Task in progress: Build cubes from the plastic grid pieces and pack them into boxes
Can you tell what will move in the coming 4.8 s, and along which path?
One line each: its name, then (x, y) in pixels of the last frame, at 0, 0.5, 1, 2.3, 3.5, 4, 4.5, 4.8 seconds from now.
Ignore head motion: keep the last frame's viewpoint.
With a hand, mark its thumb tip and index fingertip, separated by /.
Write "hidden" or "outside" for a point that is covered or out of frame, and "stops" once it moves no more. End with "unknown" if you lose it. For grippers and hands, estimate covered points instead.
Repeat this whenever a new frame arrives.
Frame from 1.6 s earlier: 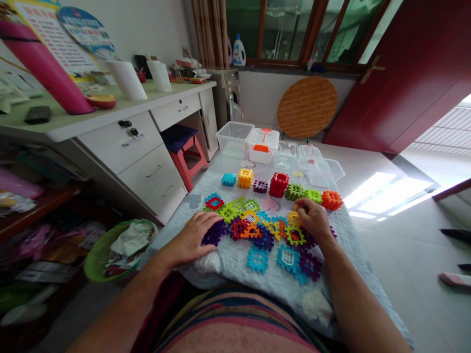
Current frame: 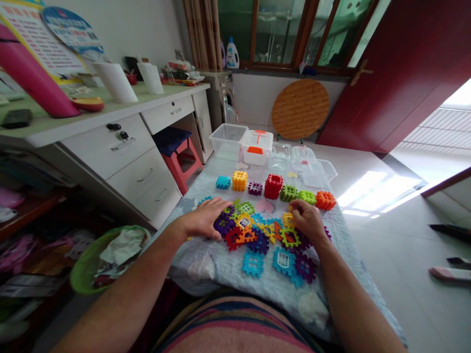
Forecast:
red grid piece with blue window: (207, 205) (207, 205) (207, 205) (207, 205) (206, 204) (214, 201) (241, 222) (241, 224)
purple open grid piece: (227, 211) (228, 209) hidden (210, 180) stops
left hand: (220, 236)/(233, 205) (223, 216)/(237, 203) (218, 230)/(234, 221) (205, 186)/(212, 178) (209, 212)/(213, 203) (217, 208)/(217, 208) (243, 236)/(244, 221) (234, 249)/(241, 219)

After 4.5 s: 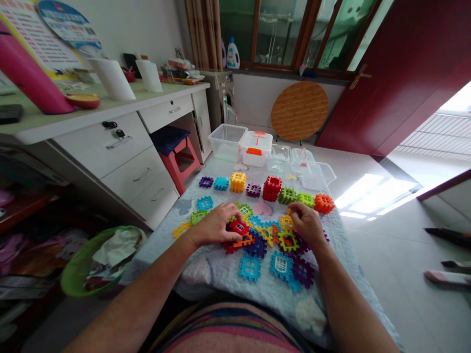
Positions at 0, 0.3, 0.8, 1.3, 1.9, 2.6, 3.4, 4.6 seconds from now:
red grid piece with blue window: (238, 227) (239, 228) (240, 231) (246, 229) (269, 218) (270, 224) (276, 213) (264, 222)
red grid piece: (231, 244) (231, 237) (232, 238) (237, 234) (239, 214) (244, 226) (258, 220) (262, 224)
left hand: (240, 240)/(241, 224) (231, 252)/(238, 222) (228, 248)/(244, 227) (232, 238)/(249, 223) (240, 214)/(249, 210) (238, 235)/(253, 219) (256, 230)/(267, 208) (224, 203)/(228, 202)
right hand: (293, 212)/(287, 210) (290, 213)/(283, 211) (289, 213)/(284, 211) (252, 232)/(246, 228) (272, 221)/(267, 218) (264, 229)/(264, 217) (274, 218)/(274, 207) (261, 230)/(258, 211)

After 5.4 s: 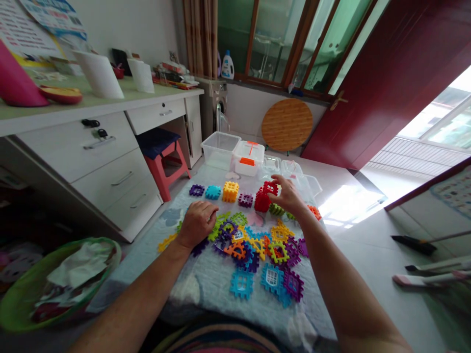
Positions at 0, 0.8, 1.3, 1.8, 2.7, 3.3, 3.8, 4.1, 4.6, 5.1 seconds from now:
solid purple grid piece: (199, 247) (199, 247) (199, 247) (199, 247) (197, 242) (203, 239) (205, 237) (209, 241) (221, 231) (204, 236)
purple open grid piece: (227, 231) (227, 231) (227, 231) (231, 227) (223, 241) stops
left hand: (215, 212)/(218, 212) (215, 212)/(218, 212) (220, 218)/(225, 213) (224, 231)/(238, 221) (195, 245)/(205, 229) (199, 252)/(204, 246) (206, 249)/(206, 250) (215, 245)/(213, 247) (218, 226)/(214, 229) (204, 224)/(202, 229)
right hand: (269, 194)/(270, 178) (267, 197)/(267, 180) (284, 209)/(284, 195) (300, 217)/(299, 211) (290, 220)/(288, 217) (289, 221)/(285, 217) stops

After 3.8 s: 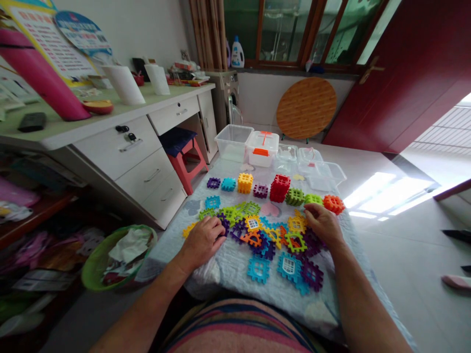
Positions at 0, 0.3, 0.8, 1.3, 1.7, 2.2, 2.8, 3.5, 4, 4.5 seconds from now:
solid purple grid piece: (222, 226) (225, 229) (236, 220) (221, 225) (221, 229) (222, 230) (221, 230) (222, 227) (212, 182) (216, 181)
left hand: (224, 237)/(224, 237) (232, 233)/(230, 235) (233, 215)/(230, 218) (220, 213)/(219, 218) (220, 216)/(222, 220) (224, 238)/(225, 221) (225, 236)/(222, 221) (226, 231)/(220, 220) (212, 192)/(212, 180) (211, 189)/(217, 181)

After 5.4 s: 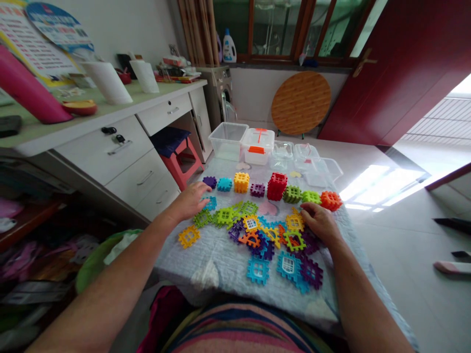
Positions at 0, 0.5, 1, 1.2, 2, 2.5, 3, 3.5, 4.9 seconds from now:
solid green grid piece: (202, 219) (202, 219) (202, 219) (202, 219) (208, 217) (220, 216) (221, 229) (213, 233) (212, 229)
lime green open grid piece: (223, 217) (226, 216) (231, 209) (251, 219) (260, 223) stops
left hand: (210, 199)/(213, 192) (225, 226)/(231, 209) (234, 220)/(236, 202) (251, 231)/(253, 211) (210, 222)/(213, 209) (223, 207)/(225, 214) (223, 214)/(224, 217) (223, 217)/(232, 212) (222, 235)/(208, 225)

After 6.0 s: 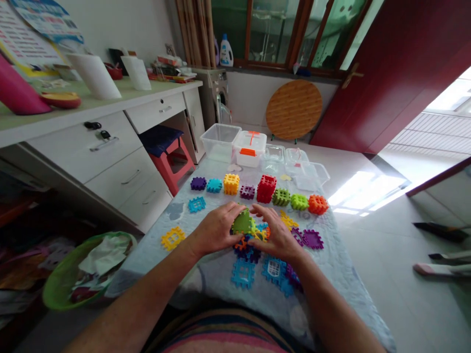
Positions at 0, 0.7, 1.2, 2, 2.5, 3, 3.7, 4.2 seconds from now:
solid green grid piece: (242, 223) (249, 223) (250, 225) (253, 224) (289, 191) (284, 194) stops
left hand: (242, 234)/(248, 212) (247, 233)/(253, 210) (242, 234)/(247, 217) (252, 235)/(252, 215) (219, 208)/(222, 201) (218, 209)/(223, 205) (220, 209)/(226, 207) (224, 215)/(229, 213)
right hand: (249, 239)/(251, 206) (257, 233)/(253, 214) (258, 235)/(253, 216) (258, 233)/(252, 214) (290, 199)/(287, 186) (287, 201)/(283, 185) (283, 223)/(279, 218) (281, 225)/(277, 219)

